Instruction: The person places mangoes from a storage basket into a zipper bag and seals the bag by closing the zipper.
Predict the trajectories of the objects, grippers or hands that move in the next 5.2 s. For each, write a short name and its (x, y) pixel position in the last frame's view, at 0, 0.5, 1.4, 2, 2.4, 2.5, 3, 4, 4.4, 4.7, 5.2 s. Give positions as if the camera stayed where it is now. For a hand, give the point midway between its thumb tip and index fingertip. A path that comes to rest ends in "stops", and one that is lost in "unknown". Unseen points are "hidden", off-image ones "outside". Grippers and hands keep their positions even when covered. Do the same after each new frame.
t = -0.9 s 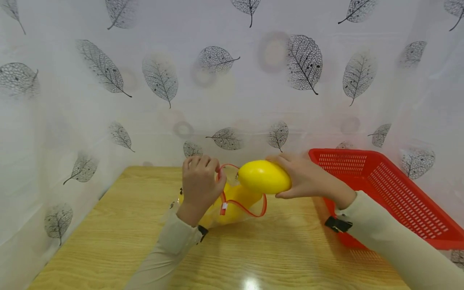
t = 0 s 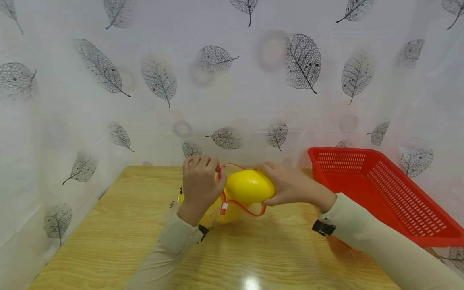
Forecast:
yellow mango: (250, 186) (247, 188) (239, 190) (227, 191) (227, 191) (227, 191) (222, 187) (222, 182) (222, 180) (228, 178) (224, 168)
clear cartoon-print bag with red zipper: (222, 201) (222, 200) (223, 200) (225, 200) (224, 199) (224, 199) (226, 194) (232, 186) (232, 181) (237, 177) (240, 172)
left hand: (218, 170) (219, 171) (219, 170) (219, 170) (218, 170) (217, 169) (209, 163) (206, 151) (208, 153) (217, 179) (204, 158)
right hand: (257, 186) (252, 189) (254, 186) (256, 181) (254, 179) (254, 179) (254, 167) (261, 149) (259, 140) (264, 136) (278, 131)

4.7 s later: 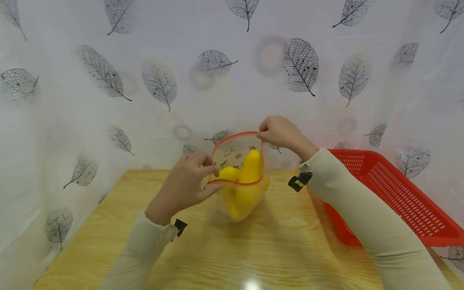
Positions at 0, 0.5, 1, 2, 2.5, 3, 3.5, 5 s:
yellow mango: (228, 179) (224, 169) (221, 173) (222, 169) (220, 173) (219, 172) (220, 172) (219, 177)
left hand: (217, 181) (205, 159) (202, 157) (198, 150) (196, 155) (193, 159) (192, 158) (188, 160)
right hand: (263, 137) (277, 133) (271, 144) (282, 142) (277, 149) (278, 152) (248, 148) (192, 159)

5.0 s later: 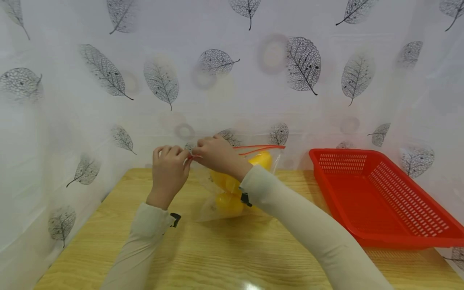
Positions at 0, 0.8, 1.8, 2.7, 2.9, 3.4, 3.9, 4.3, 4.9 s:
left hand: (190, 159) (191, 159) (201, 160) stops
right hand: (194, 159) (207, 157) (211, 159) (222, 160) (225, 161) (235, 158) (244, 156) (253, 155) (260, 155)

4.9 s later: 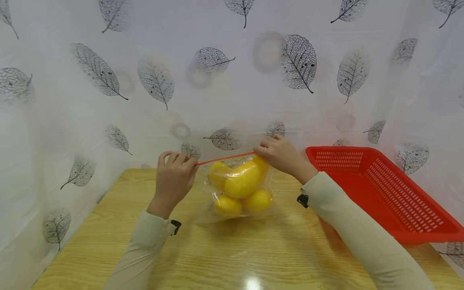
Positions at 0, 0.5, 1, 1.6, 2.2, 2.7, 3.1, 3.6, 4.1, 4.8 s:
yellow mango: (219, 175) (218, 177) (217, 178) (216, 179) (218, 181) (233, 186) (244, 186) (243, 187) (240, 189) (243, 196)
clear cartoon-print bag with red zipper: (236, 186) (237, 187) (237, 188) (237, 189) (238, 189) (244, 192) (253, 198) (254, 198) (251, 201) (264, 208)
left hand: (196, 163) (207, 164) (206, 165) (204, 166) (208, 169) (225, 182) (246, 191) (260, 203) (212, 194) (228, 205)
right hand: (257, 154) (254, 155) (261, 153) (271, 151) (269, 147) (269, 142) (268, 161) (272, 168) (276, 172) (293, 183)

